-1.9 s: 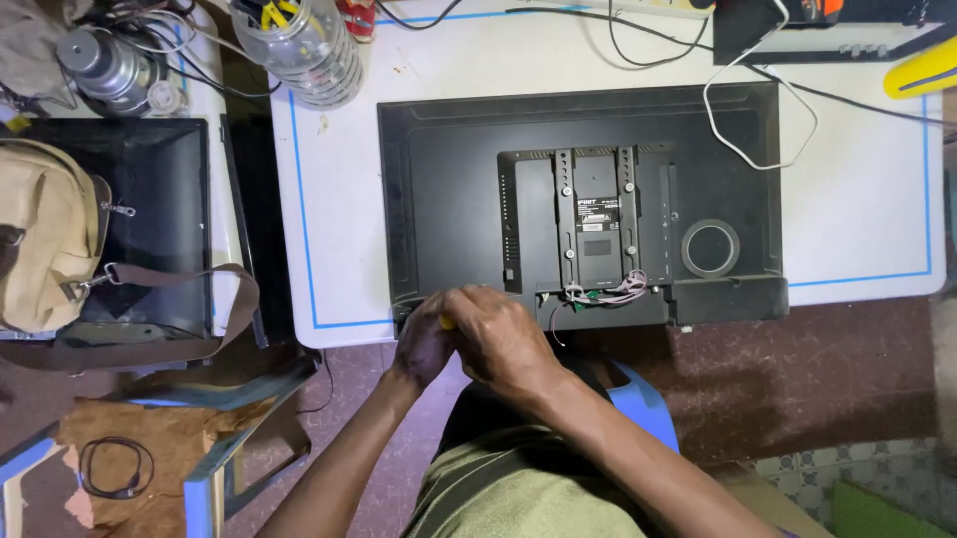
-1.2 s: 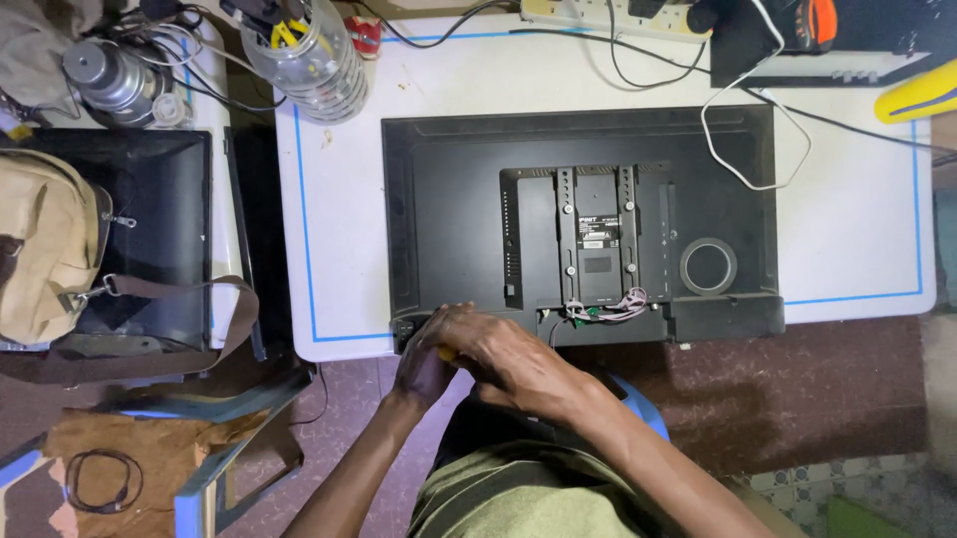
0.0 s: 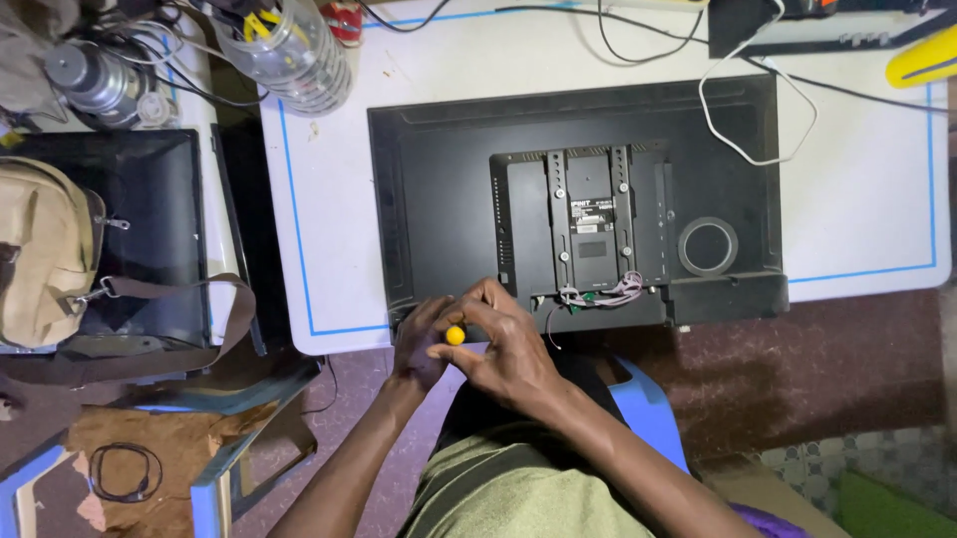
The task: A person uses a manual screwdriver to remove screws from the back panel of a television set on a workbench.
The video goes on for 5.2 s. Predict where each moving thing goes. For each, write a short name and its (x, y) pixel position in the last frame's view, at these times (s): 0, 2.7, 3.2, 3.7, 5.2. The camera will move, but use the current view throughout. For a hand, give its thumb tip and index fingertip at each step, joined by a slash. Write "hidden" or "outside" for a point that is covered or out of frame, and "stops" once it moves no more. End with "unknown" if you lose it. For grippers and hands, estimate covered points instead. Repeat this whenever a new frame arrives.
blue and yellow screwdriver: (455, 335) hidden (467, 258) (442, 314) (448, 315)

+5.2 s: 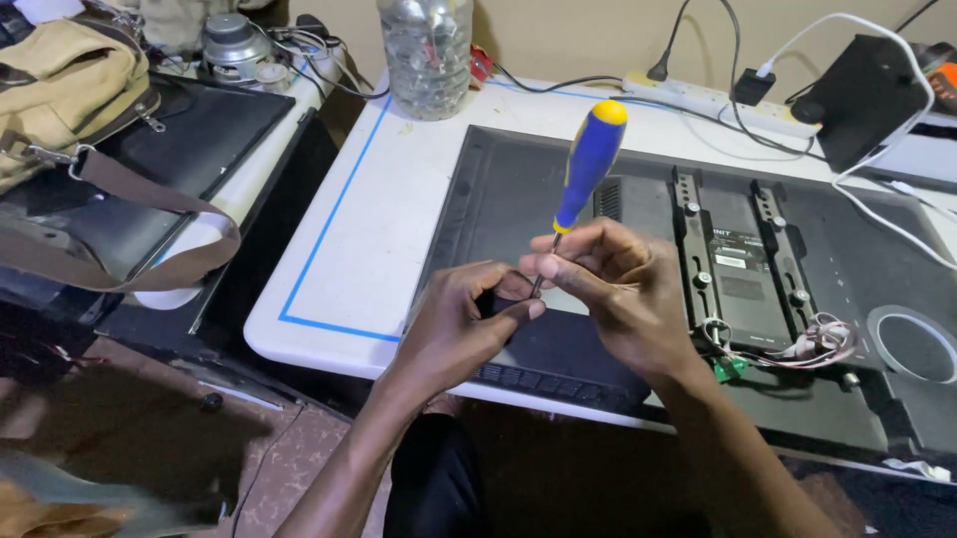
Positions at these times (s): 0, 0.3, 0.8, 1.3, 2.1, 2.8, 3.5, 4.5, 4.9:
blue and yellow screwdriver: (571, 206) (567, 209) (576, 211) (576, 185) (546, 207) (451, 210) (439, 237) (364, 222) (388, 231)
left hand: (545, 312)/(534, 309) (545, 309)/(528, 309) (503, 331)/(538, 251) (489, 305)/(524, 241) (353, 288)/(368, 267) (350, 298)/(372, 278) (391, 320)/(393, 303) (409, 312)/(406, 297) (415, 313)/(395, 323)
right hand: (536, 261)/(545, 250) (519, 276)/(538, 251) (530, 274)/(552, 252) (543, 277)/(531, 261) (470, 297)/(471, 281) (416, 302)/(409, 281) (401, 308)/(394, 293) (382, 198)/(326, 168) (368, 290)/(371, 274)

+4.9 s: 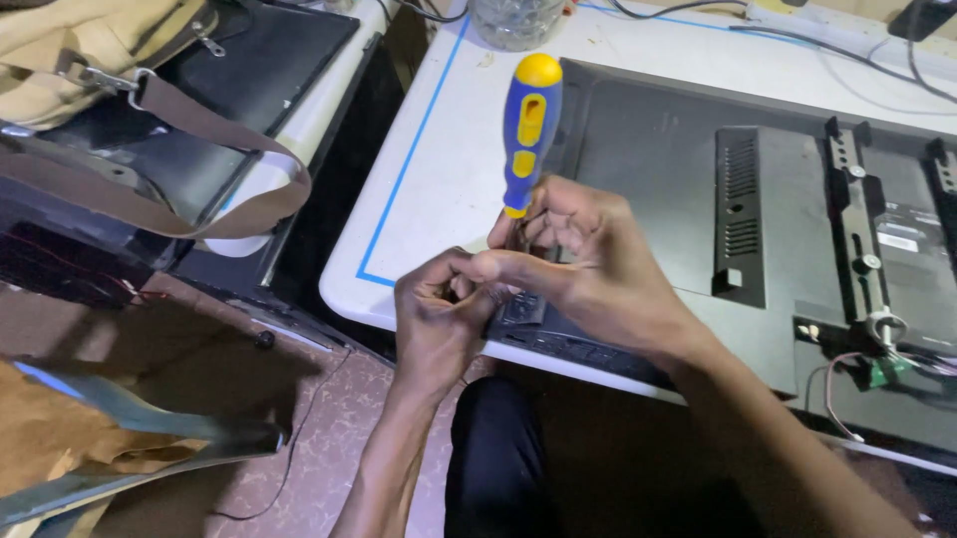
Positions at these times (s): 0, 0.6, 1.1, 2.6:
blue and yellow screwdriver: (520, 182) (509, 180) (544, 206) (524, 186)
left hand: (517, 278)/(495, 287) (504, 295)/(489, 286) (519, 294)/(495, 283) (484, 307)/(494, 279)
right hand: (493, 256)/(493, 235) (493, 265)/(490, 261) (476, 275)/(513, 238) (484, 270)/(489, 245)

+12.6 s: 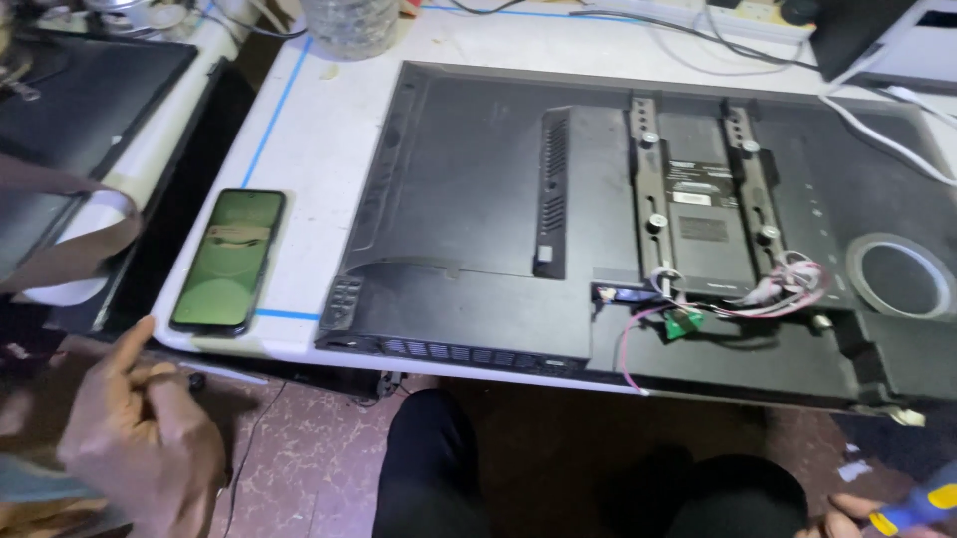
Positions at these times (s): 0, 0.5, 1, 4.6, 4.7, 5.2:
left hand: (143, 375)/(144, 323) (400, 370)/(408, 328) (557, 352)/(569, 314) (544, 387)/(554, 359) (647, 420)/(632, 370) outside

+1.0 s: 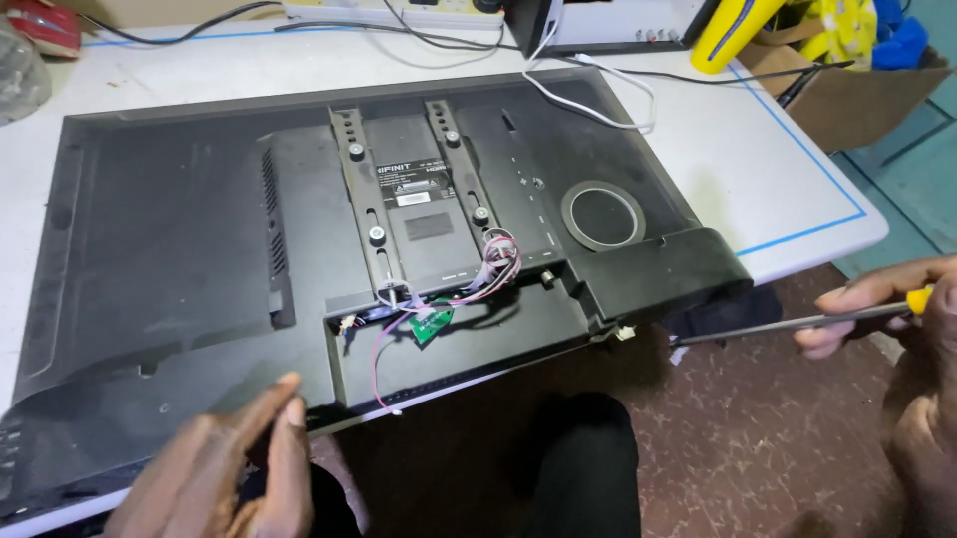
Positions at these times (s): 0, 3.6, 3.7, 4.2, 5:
blue and yellow screwdriver: (905, 305) (862, 273) (952, 277) outside (951, 186)
left hand: (291, 415)/(294, 369) (294, 456)/(311, 415) (411, 439)/(396, 392) (705, 290)/(659, 211) (635, 345)/(609, 243)
right hand: (953, 281)/(856, 289) (895, 258)/(905, 295) (912, 264)/(889, 296) outside (898, 177)/(888, 190)

